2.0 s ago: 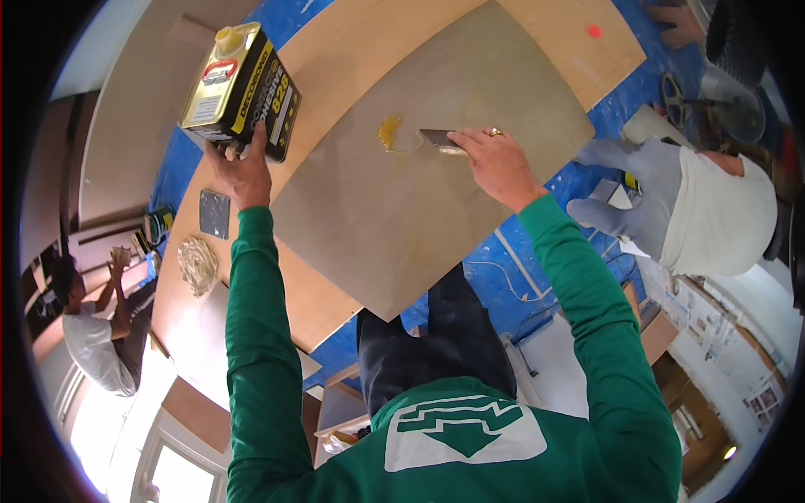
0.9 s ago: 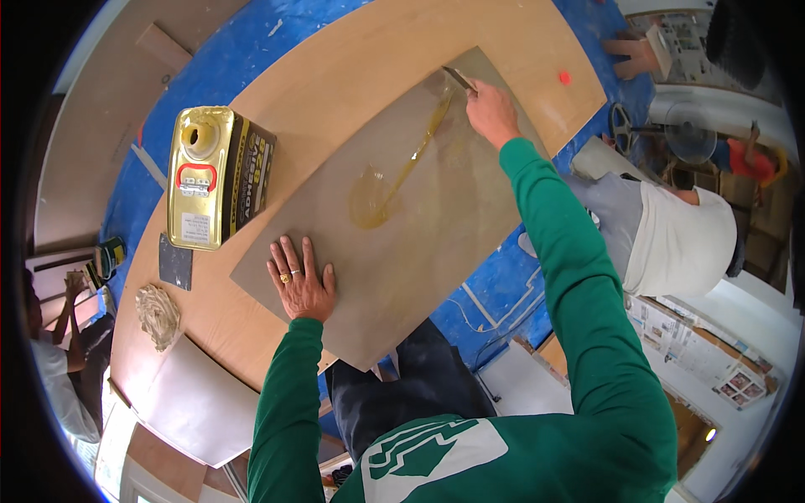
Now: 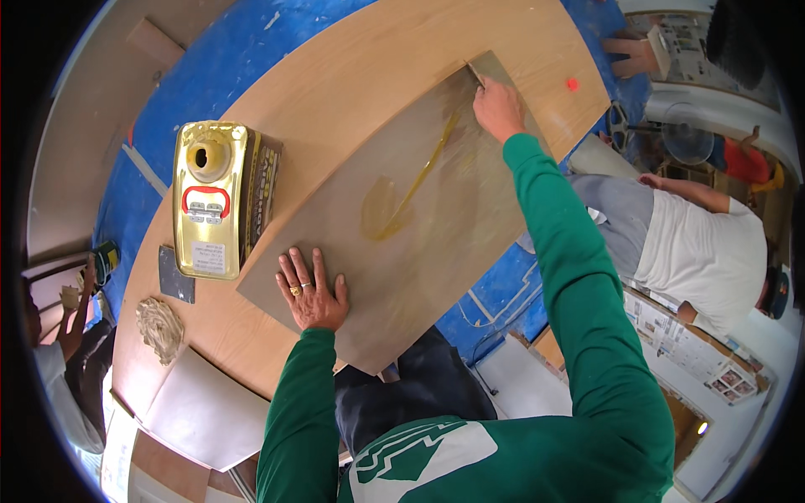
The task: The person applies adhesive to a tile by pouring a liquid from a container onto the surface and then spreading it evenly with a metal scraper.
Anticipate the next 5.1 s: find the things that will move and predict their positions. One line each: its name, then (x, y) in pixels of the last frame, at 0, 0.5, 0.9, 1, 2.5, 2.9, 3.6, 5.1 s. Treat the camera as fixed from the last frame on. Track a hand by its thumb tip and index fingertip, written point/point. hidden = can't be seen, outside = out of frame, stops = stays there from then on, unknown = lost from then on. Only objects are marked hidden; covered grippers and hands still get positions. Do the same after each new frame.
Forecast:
metal scraper with wooden grip: (477, 75) (398, 173) (404, 202) (435, 132) (430, 148) (478, 76) (462, 117) (381, 256)
right hand: (482, 90)/(478, 81) (429, 189)/(418, 171) (435, 213)/(426, 193) (473, 148)/(463, 130) (459, 153)/(434, 140) (489, 93)/(488, 88) (476, 138)/(473, 136) (397, 277)/(393, 254)

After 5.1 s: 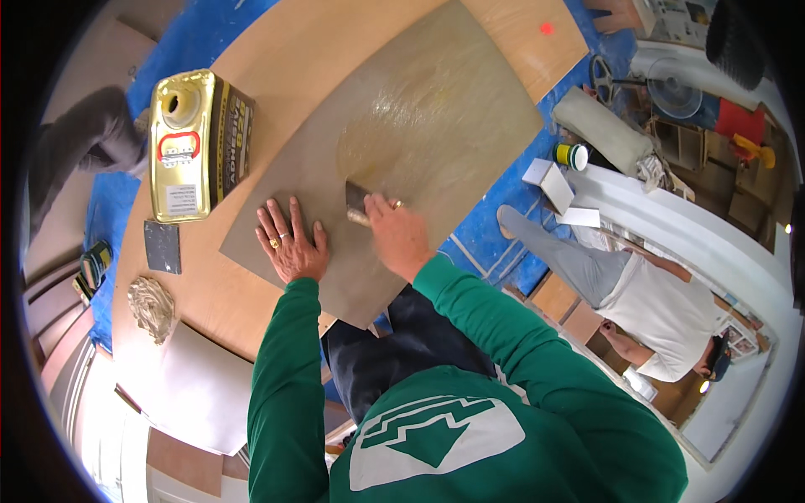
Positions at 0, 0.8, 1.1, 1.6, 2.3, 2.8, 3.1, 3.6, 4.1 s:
metal scraper with wooden grip: (360, 204) (369, 91) (372, 85) (378, 109) (368, 104) (360, 154) (462, 15) (364, 189) (351, 180)
right hand: (378, 223)/(372, 201) (398, 86)/(369, 81) (401, 79)/(371, 75) (409, 107)/(381, 98) (401, 120)/(392, 110) (384, 162)/(381, 154) (472, 34)/(468, 29) (392, 212)/(382, 192) (368, 198)/(368, 180)

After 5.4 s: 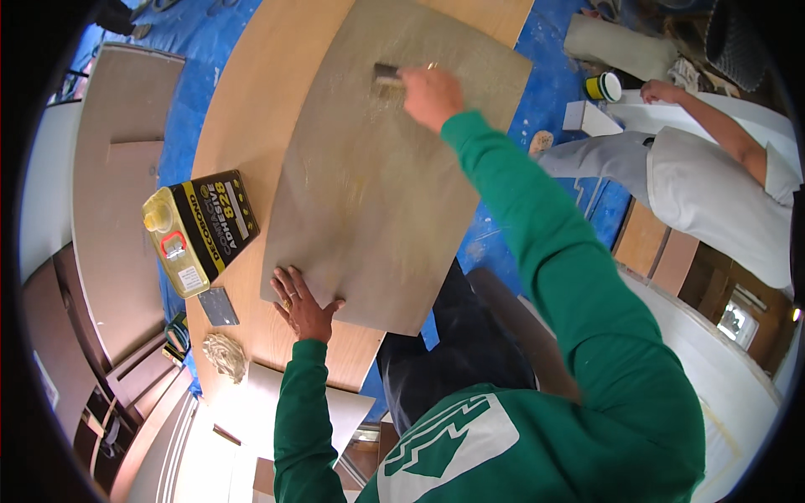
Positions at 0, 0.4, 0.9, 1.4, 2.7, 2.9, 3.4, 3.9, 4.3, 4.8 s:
gold and black adhesive can: (200, 230) (200, 230) (200, 230) (200, 230) (200, 230) (200, 230) (183, 197) (347, 178) (390, 168) (389, 164)
metal scraper with wooden grip: (389, 78) (363, 166) (367, 130) (377, 212) (419, 181) (355, 191) (455, 224) (464, 184) (448, 182) (443, 182)
right hand: (409, 85)/(403, 78) (382, 172)/(378, 164) (378, 131)/(379, 126) (400, 228)/(393, 208) (452, 176)/(427, 164) (386, 196)/(360, 183) (460, 225)/(459, 236) (468, 190)/(467, 201) (456, 185)/(461, 200) (450, 185)/(450, 197)

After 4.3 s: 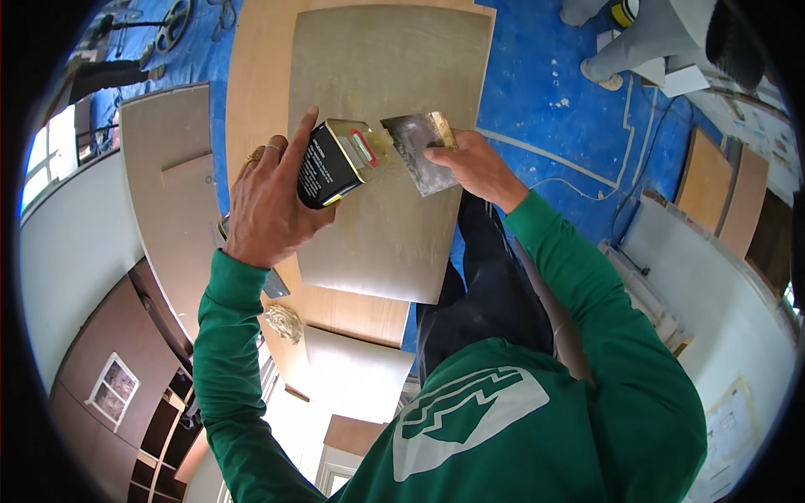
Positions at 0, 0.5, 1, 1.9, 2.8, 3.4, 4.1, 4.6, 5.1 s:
gold and black adhesive can: (337, 161) (342, 154) (301, 159) (215, 202) stops
metal scraper with wooden grip: (421, 151) (418, 152) (409, 148) (489, 16) (482, 21) (482, 22) (454, 24) (475, 28) (450, 22)
left hand: (318, 203)/(309, 108) (316, 197)/(321, 101) (299, 206)/(255, 133) (222, 214)/(208, 237) (396, 293)/(342, 277) (395, 289)/(343, 277) unknown
right hand: (428, 153)/(441, 165) (423, 154)/(431, 164) (420, 160)/(427, 163) (507, 23)/(500, 17) (508, 33)/(493, 17) (509, 33)/(494, 15) (478, 36)/(462, 22) (501, 40)/(487, 26) (477, 34)/(462, 18)

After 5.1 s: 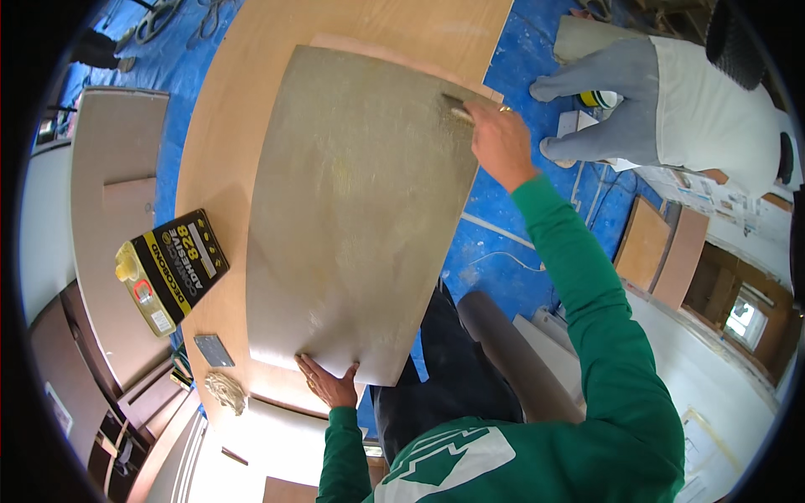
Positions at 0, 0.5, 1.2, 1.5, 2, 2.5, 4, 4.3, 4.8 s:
metal scraper with wooden grip: (458, 108) (454, 217) (401, 279) (402, 285) (371, 277) (498, 108) (432, 250) (433, 257) (384, 325)
right hand: (482, 127)/(471, 107) (459, 210)/(455, 214) (425, 292)/(413, 271) (428, 298)/(413, 280) (386, 286)/(369, 278) (511, 125)/(500, 111) (455, 250)/(425, 248) (454, 262)/(428, 253) (409, 335)/(389, 319)

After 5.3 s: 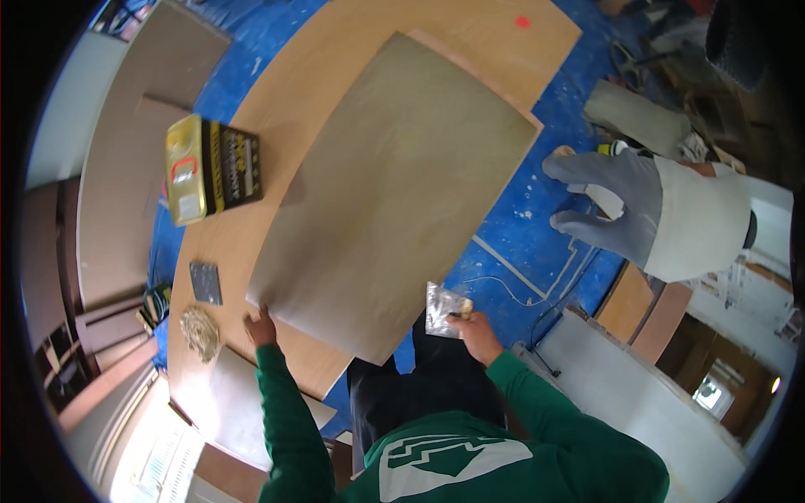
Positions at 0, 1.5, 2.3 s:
gold and black adhesive can: (211, 167) (198, 159) (264, 266)
metal scraper with wooden grip: (447, 311) (488, 310) (446, 300)
grey-brown laminate sheet: (384, 201) (406, 186) (406, 186)
left hand: (263, 299)/(247, 309) (216, 175)/(180, 179) (258, 286)/(244, 208)
right hand: (449, 319)/(446, 321) (493, 317)/(489, 306) (450, 310)/(448, 308)

